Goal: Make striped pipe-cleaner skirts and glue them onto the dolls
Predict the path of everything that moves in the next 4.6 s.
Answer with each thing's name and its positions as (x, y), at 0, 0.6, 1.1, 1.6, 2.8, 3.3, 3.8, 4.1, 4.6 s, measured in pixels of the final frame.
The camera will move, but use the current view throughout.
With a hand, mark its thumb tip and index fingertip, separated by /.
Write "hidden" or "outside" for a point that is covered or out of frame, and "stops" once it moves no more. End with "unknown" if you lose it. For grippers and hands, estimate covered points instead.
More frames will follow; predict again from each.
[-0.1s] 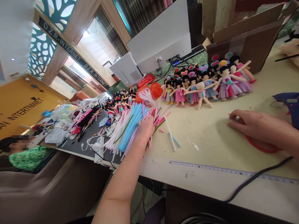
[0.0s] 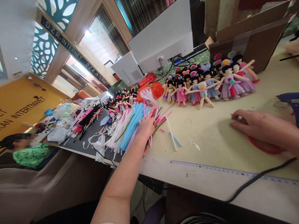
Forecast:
short pink pipe cleaner: hidden hidden hidden hidden hidden (206, 123) (215, 125) (210, 121) (204, 117)
bunch of pink and red pipe cleaners: (149, 125) (149, 127) (147, 131) (146, 131) (144, 134) (144, 134) (150, 127) (145, 131) (145, 131)
left hand: (154, 124)/(155, 124) (157, 124)/(153, 125) (151, 123)/(150, 124) (150, 118)/(149, 117) (214, 135)/(207, 136) (188, 134)/(183, 135) (157, 134)/(162, 132) (185, 127)/(188, 129) (210, 116)/(206, 119)
right hand: (230, 123)/(234, 122) (230, 123)/(233, 121) (229, 122)/(233, 121) (229, 122)/(232, 123) (212, 136)/(214, 142) (211, 130)/(215, 135) (216, 130)/(206, 121) (213, 132)/(211, 127) (209, 127)/(214, 130)

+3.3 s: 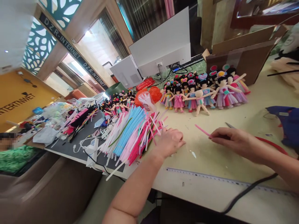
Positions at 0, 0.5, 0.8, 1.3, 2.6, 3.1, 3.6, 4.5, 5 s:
short pink pipe cleaner: (203, 131) (211, 133) (207, 129) (201, 125) (202, 132) (201, 135) (200, 132) (201, 129) (204, 131)
bunch of pink and red pipe cleaners: (140, 139) (147, 132) (141, 137) stops
left hand: (185, 141)/(180, 141) (154, 139)/(159, 138) (183, 134)/(185, 136) (207, 124)/(203, 127) (193, 116)/(193, 123) (202, 123)/(196, 127) (196, 120)/(195, 124) (208, 127)/(200, 131) (196, 127)/(199, 126)
right hand: (208, 138)/(211, 143) (212, 138)/(203, 129) (209, 140)/(208, 135) (205, 135)/(210, 138) (202, 146)/(214, 149) (204, 149)/(215, 152) (204, 147)/(216, 151) (202, 145)/(214, 150) (206, 144)/(220, 152)

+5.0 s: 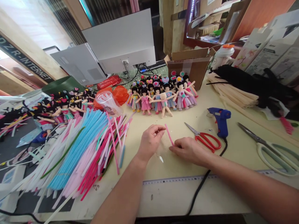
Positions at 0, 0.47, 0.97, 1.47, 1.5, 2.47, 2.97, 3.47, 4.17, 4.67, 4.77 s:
short pink pipe cleaner: (169, 135) (168, 150) (170, 149) (171, 144) stops
blue hot glue gun: (221, 118) (221, 118) (221, 118) (221, 118) (221, 118) (221, 118) (224, 118) (226, 118) (208, 116) (196, 114) (199, 114)
left hand: (162, 131)/(165, 130) (165, 139)/(168, 137) (175, 150)/(171, 139) (170, 149)/(166, 137) (171, 149)/(166, 137) (125, 140)/(127, 143) (123, 156)/(121, 160) (117, 155)/(120, 157) (114, 154)/(118, 151) (143, 122)/(145, 120) (155, 108)/(155, 108)
right hand: (172, 147)/(182, 153) (181, 138)/(190, 144) (192, 131)/(189, 126) (188, 128)/(188, 122) (188, 128)/(188, 123) unknown

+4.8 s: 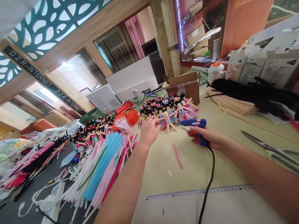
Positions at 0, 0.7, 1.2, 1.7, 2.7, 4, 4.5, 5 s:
blue hot glue gun: (198, 127) (202, 121) (200, 125) (199, 125) (198, 126) (196, 131) stops
bald doll without a skirt: (167, 120) (160, 122) (155, 132) (157, 135) (159, 122) stops
bunch of pink and red pipe cleaners: (116, 169) hidden hidden hidden hidden (124, 161) (122, 164) (128, 158)
left hand: (159, 126)/(160, 125) (158, 118)/(157, 116) (150, 131)/(150, 125) (156, 130)/(154, 128) (158, 117)/(156, 114) (125, 168)/(127, 166) (122, 163)/(125, 163) (131, 147)/(133, 148)
right hand: (186, 129)/(189, 130) (190, 124)/(194, 127) (189, 128)/(193, 130) (189, 129)/(193, 132) (188, 129)/(192, 134) (185, 135)/(192, 137) unknown

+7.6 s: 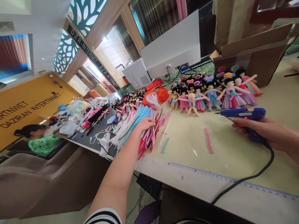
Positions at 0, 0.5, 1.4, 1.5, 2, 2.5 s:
left hand: (155, 125)/(154, 126) (151, 117)/(152, 118) (155, 131)/(154, 125) (153, 130)/(152, 124) (158, 130)/(156, 126) (152, 129)/(152, 125)

